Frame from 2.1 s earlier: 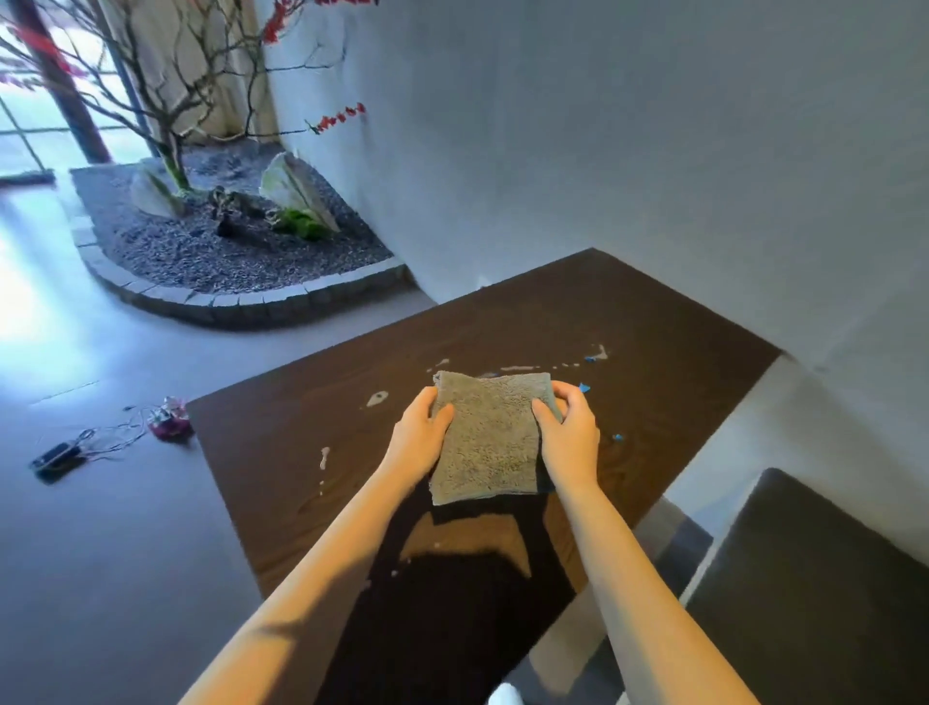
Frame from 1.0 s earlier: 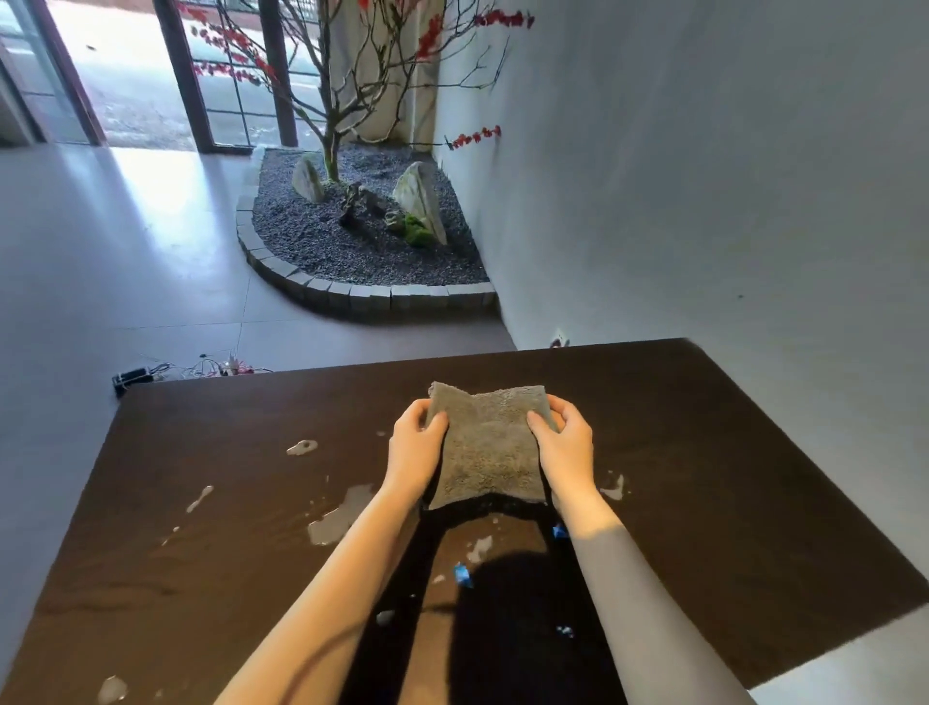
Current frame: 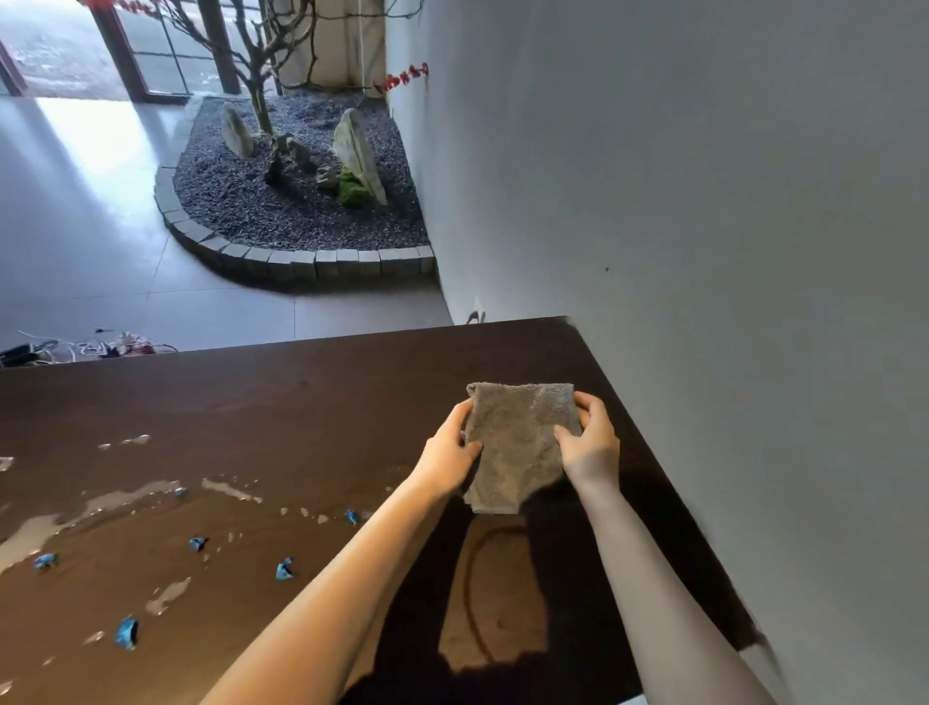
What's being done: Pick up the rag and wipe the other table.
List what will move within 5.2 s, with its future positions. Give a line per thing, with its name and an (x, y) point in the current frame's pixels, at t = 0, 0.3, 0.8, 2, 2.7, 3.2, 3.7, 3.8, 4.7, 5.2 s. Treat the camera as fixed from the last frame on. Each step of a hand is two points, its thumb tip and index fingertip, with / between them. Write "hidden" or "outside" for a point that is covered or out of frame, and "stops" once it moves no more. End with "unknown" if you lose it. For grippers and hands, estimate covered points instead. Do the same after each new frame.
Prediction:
gray folded rag: (518, 443) (575, 439) (606, 448) (554, 389) (581, 400) (556, 337) (554, 341) (558, 360) (448, 353) (515, 394)
left hand: (482, 440)/(482, 398) (544, 446)/(545, 406) (573, 454)/(565, 432) (545, 406)/(532, 388) (579, 422)/(567, 413) (556, 344)/(547, 323) (551, 352)/(542, 333) (553, 385)/(544, 365) (433, 374)/(425, 358) (512, 403)/(500, 373)
right hand: (556, 427)/(571, 398) (612, 420)/(618, 396) (627, 440)/(623, 409) (554, 408)/(561, 367) (579, 412)/(597, 383) (556, 348)/(569, 324) (553, 354)/(564, 331) (556, 371)/(569, 344) (442, 361)/(451, 334) (513, 405)/(525, 373)

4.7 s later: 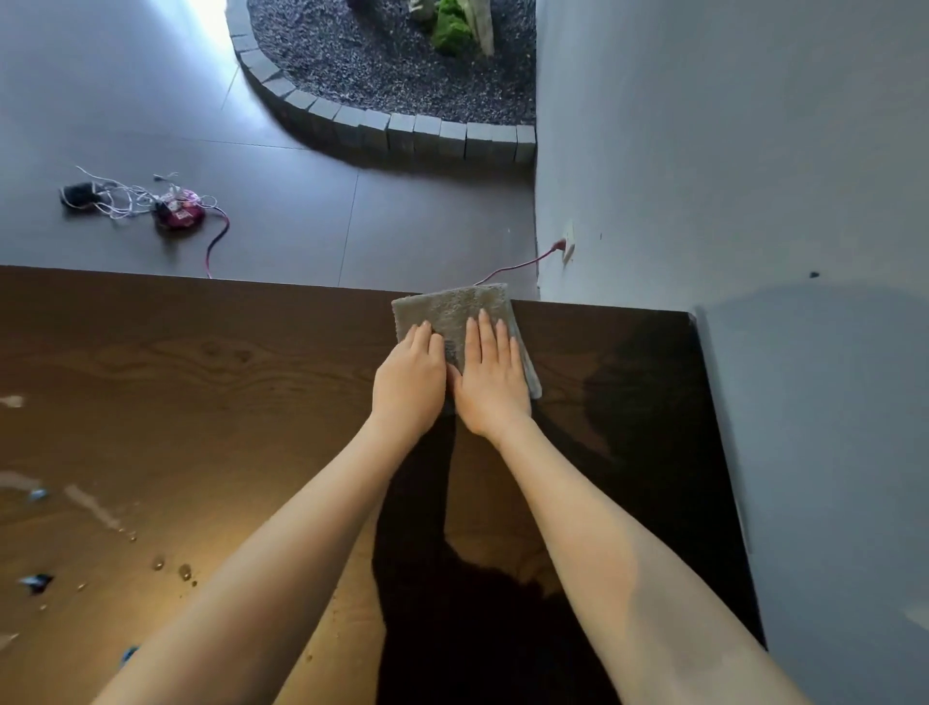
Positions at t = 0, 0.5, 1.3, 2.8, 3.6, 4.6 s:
gray folded rag: (464, 346) (549, 447) (493, 596) (680, 678) (671, 596) outside
left hand: (432, 376)/(428, 346) (538, 462)/(534, 407) (470, 646)/(463, 581) outside/(660, 658) (650, 641)/(647, 580) outside
right hand: (450, 359)/(478, 314) (541, 463)/(577, 413) (486, 623)/(516, 560) outside/(719, 658) (678, 629)/(704, 571) outside

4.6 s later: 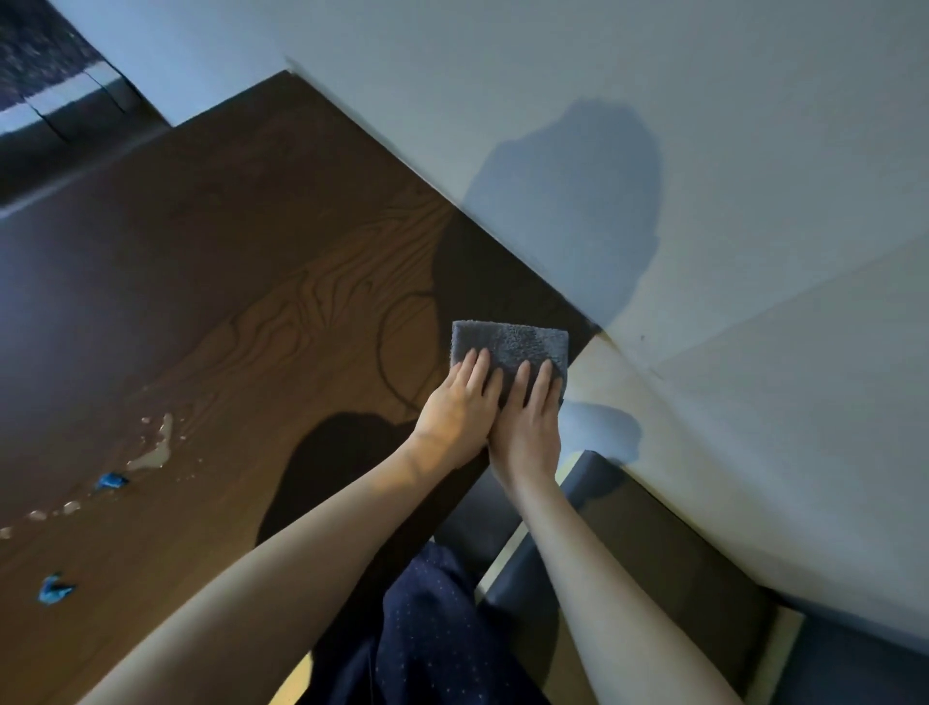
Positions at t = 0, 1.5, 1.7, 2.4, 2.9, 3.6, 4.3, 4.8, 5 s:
gray folded rag: (508, 378) (385, 429) (382, 361) (283, 318) (306, 369) (313, 320) (130, 319) (220, 192) (95, 239)
left hand: (492, 415)/(496, 372) (363, 460)/(355, 412) (363, 385)/(357, 334) (277, 354)/(259, 316) (251, 345)/(199, 329) (233, 287)/(242, 292) (24, 345)/(52, 341) (8, 307)/(40, 304) outside
right hand: (501, 407)/(517, 376) (373, 444)/(400, 390) (376, 375)/(392, 322) (283, 340)/(276, 286) (303, 382)/(313, 330) (279, 325)/(300, 279) (109, 355)/(62, 309) (175, 206)/(185, 161) (46, 266)/(40, 209)

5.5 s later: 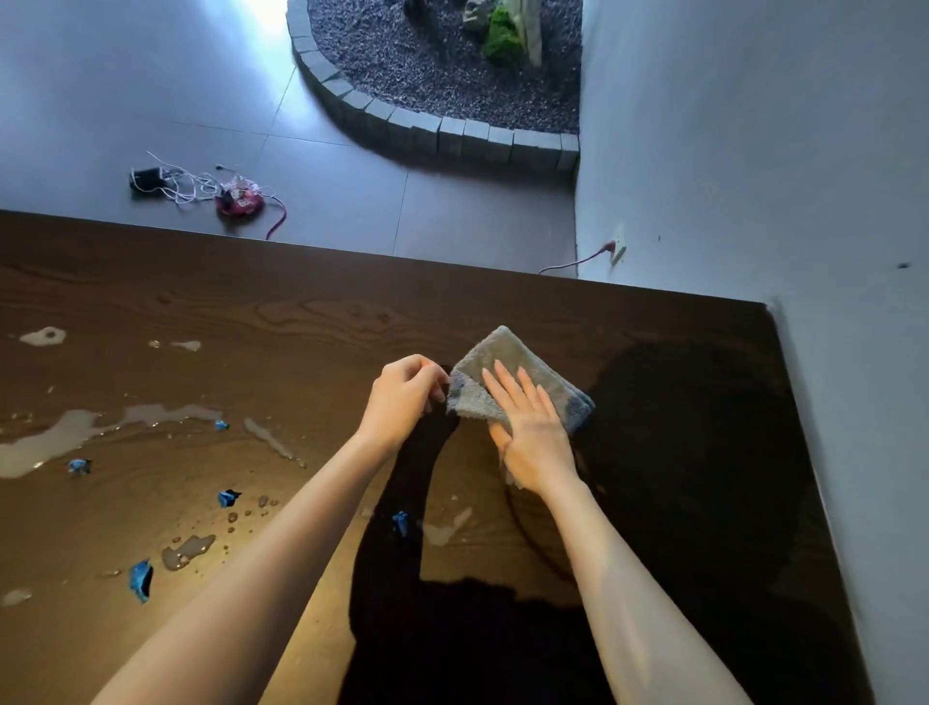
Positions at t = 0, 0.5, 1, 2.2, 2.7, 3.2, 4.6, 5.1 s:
gray folded rag: (518, 400) (614, 329) (394, 304) (355, 281) (421, 353) (588, 506) (310, 362) (319, 401)
left hand: (434, 368)/(450, 382) (438, 334)/(453, 346) (315, 341)/(333, 348) (250, 329)/(265, 334) (305, 379)/(318, 388) (407, 454)/(424, 473) (230, 380)/(241, 394) (239, 397)/(244, 418)
right hand: (492, 416)/(487, 362) (581, 313)/(615, 291) (356, 309)/(367, 267) (320, 274)/(334, 238) (407, 359)/(386, 337) (558, 504)/(574, 456) (283, 354)/(297, 326) (350, 409)/(333, 404)

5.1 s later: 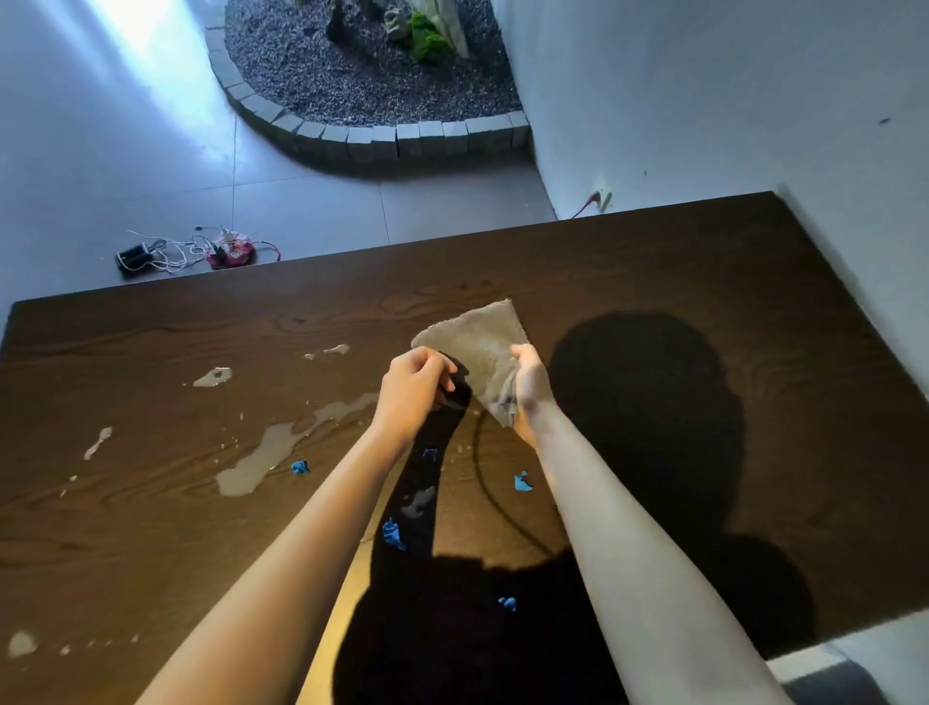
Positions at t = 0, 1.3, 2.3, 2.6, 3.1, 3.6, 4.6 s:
gray folded rag: (478, 358) (554, 399) (628, 382) (630, 451) (587, 512) (752, 489) (617, 620)
crumpled light blue scrap: (523, 481) (523, 481) (612, 441) (607, 520) (560, 589) (549, 581) (528, 567)
left hand: (439, 359)/(456, 371) (476, 404)/(496, 413) (599, 400)/(624, 361) (593, 469)/(622, 430) (558, 537)/(584, 483) (726, 503)/(758, 468) (581, 650)/(619, 607)
right hand: (513, 352)/(484, 359) (517, 418)/(510, 387) (638, 404)/(630, 367) (636, 478)/(630, 436) (591, 574)/(600, 491) (754, 528)/(771, 478) (573, 660)/(615, 623)

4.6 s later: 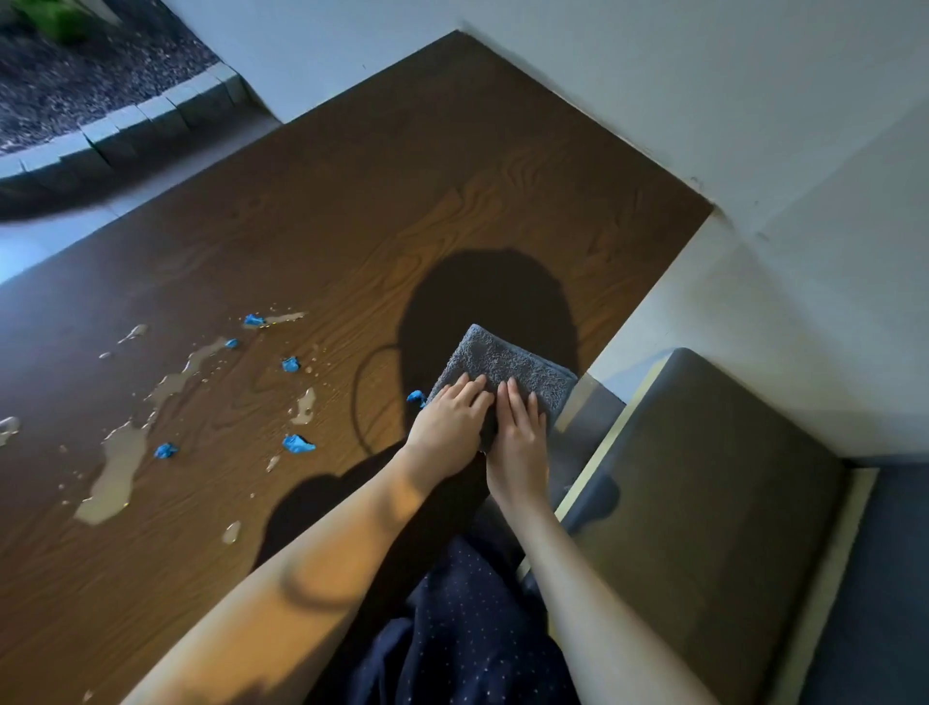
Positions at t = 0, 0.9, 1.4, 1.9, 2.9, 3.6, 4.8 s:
gray folded rag: (498, 391) (517, 284) (432, 311) (371, 292) (436, 299) (377, 418) (395, 406)
crumpled light blue scrap: (415, 397) (415, 397) (415, 397) (415, 397) (415, 397) (341, 499) (335, 500)
large crumpled blue scrap: (298, 443) (298, 443) (298, 443) (298, 443) (298, 443) (326, 498) (324, 497)
small crumpled blue scrap: (416, 433) (416, 433) (416, 433) (416, 433) (416, 433) (358, 498) (353, 501)
left hand: (482, 424)/(493, 380) (508, 308)/(505, 269) (419, 326)/(412, 302) (374, 314)/(355, 282) (422, 323)/(430, 289) (326, 430)/(355, 417) (368, 359)/(365, 365)
right hand: (489, 441)/(501, 397) (525, 312)/(521, 270) (445, 337)/(427, 288) (392, 309)/(365, 266) (450, 329)/(439, 290) (377, 450)/(375, 399) (335, 425)/(359, 368)

